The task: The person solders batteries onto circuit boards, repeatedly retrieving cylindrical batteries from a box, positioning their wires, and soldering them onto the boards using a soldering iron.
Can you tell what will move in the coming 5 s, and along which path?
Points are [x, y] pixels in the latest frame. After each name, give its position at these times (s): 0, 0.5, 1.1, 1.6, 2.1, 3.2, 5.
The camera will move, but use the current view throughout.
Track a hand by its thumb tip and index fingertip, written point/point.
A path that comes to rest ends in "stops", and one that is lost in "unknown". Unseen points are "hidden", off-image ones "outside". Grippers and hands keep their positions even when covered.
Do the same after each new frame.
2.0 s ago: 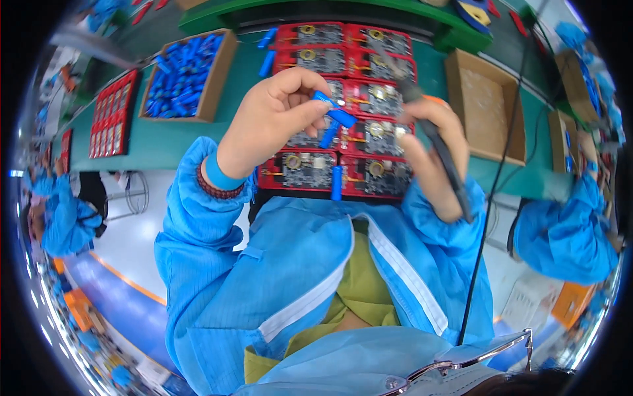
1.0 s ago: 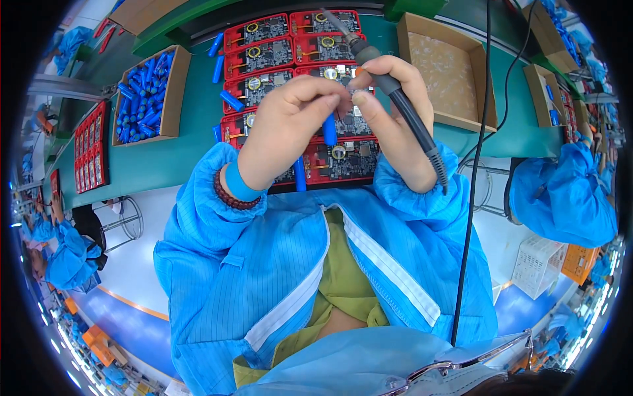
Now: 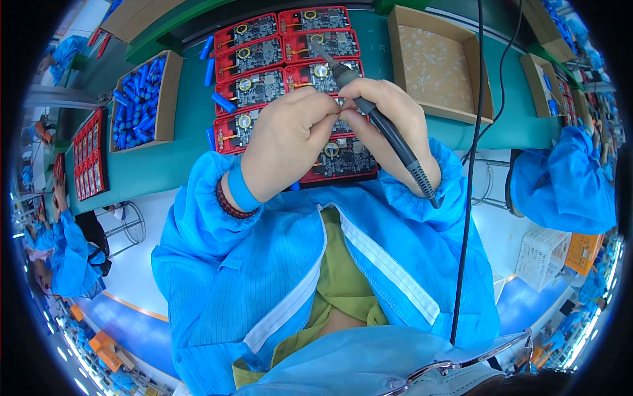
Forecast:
black soldering iron: [372, 112] [370, 113] [442, 93] [383, 74] [377, 71] [380, 71] [384, 70]
left hand: [328, 116]/[332, 111] [333, 112]/[337, 106] [292, 103]/[290, 98] [302, 69]/[297, 70] [301, 68]/[298, 69] [300, 69]/[297, 70] [140, 112]/[138, 107]
right hand: [348, 115]/[346, 89] [352, 113]/[347, 94] [430, 88]/[423, 79] [360, 60]/[354, 67] [355, 60]/[352, 68] [356, 59]/[351, 67] [397, 67]/[377, 62]

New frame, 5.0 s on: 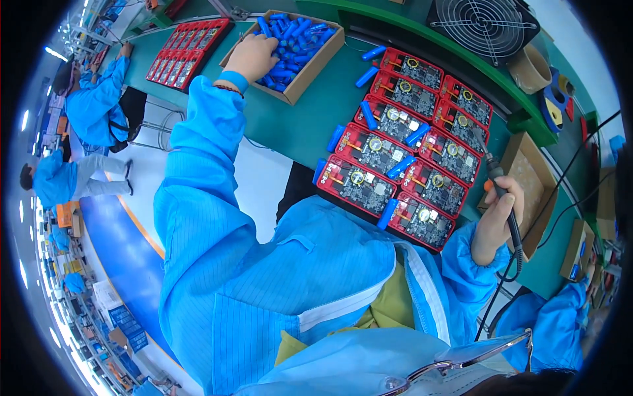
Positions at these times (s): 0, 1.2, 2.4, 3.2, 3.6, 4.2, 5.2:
black soldering iron: [500, 188] [491, 192] [478, 199] [519, 217] [495, 189] [503, 158] [498, 155]
blue cylindrical battery with wires: hidden [396, 119] hidden [412, 170] [407, 139] hidden hidden
left hand: [274, 52]/[274, 47] [377, 108]/[390, 90] [445, 186]/[448, 183] [434, 150]/[435, 150] [433, 117]/[436, 116] [448, 105]/[446, 102] [445, 107]/[444, 105]
right hand: [511, 194]/[498, 178] [485, 198]/[487, 180] [457, 195]/[473, 181] [514, 201]/[525, 190] [489, 187]/[495, 172] [500, 141]/[489, 139] [492, 136]/[482, 136]

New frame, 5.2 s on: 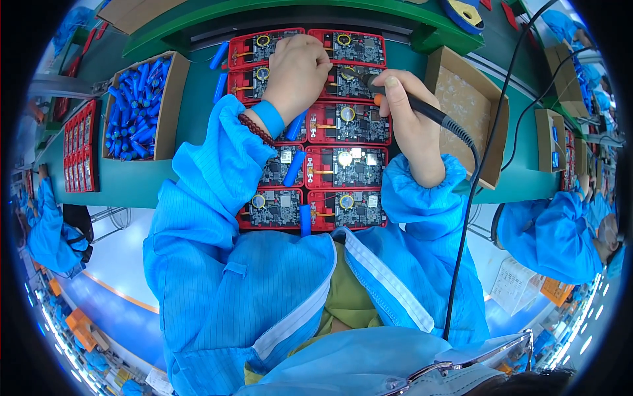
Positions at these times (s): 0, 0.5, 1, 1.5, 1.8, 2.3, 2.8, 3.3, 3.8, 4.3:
black soldering iron: [405, 97] [407, 95] [403, 95] [413, 98] [413, 104] [433, 115] [424, 125] [397, 137] [406, 155] [413, 154]
blue cylindrical battery with wires: hidden hidden hidden hidden hidden hidden hidden [266, 138] [320, 195] hidden
left hand: [325, 64]/[322, 63] [324, 64]/[322, 63] [324, 64]/[322, 63] [325, 64]/[325, 63] [320, 62]/[320, 62] [184, 75]/[185, 70] [138, 96]/[138, 88] [238, 123]/[244, 121] [352, 162]/[352, 166] [369, 135]/[365, 135]
right hand: [388, 79]/[376, 82] [394, 76]/[380, 79] [389, 77]/[376, 79] [397, 78]/[385, 79] [403, 92]/[390, 84] [445, 112]/[426, 98] [436, 124]/[414, 108] [376, 152]/[380, 118] [378, 164]/[385, 130] [391, 148]/[402, 128]

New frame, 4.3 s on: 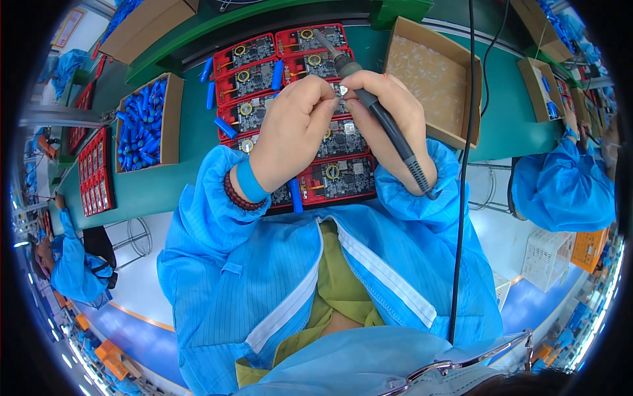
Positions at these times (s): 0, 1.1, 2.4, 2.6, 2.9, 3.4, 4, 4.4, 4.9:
black soldering iron: [372, 103] [427, 49] [350, 36] [348, 37] [348, 36] [352, 34] [349, 35] [357, 33] [478, 2]
left hand: [331, 99]/[329, 100] [262, 44]/[259, 48] [295, 35]/[291, 37] [293, 32]/[288, 35] [294, 32]/[289, 36] [293, 34]/[290, 35] [293, 34]/[292, 36] [294, 34]/[293, 36] [286, 35]/[285, 37]
right hand: [353, 105]/[350, 80] [419, 43]/[407, 34] [328, 23]/[326, 32] [326, 23]/[324, 32] [327, 23]/[324, 32] [331, 21]/[327, 30] [327, 22]/[324, 32] [339, 17]/[330, 23] outside

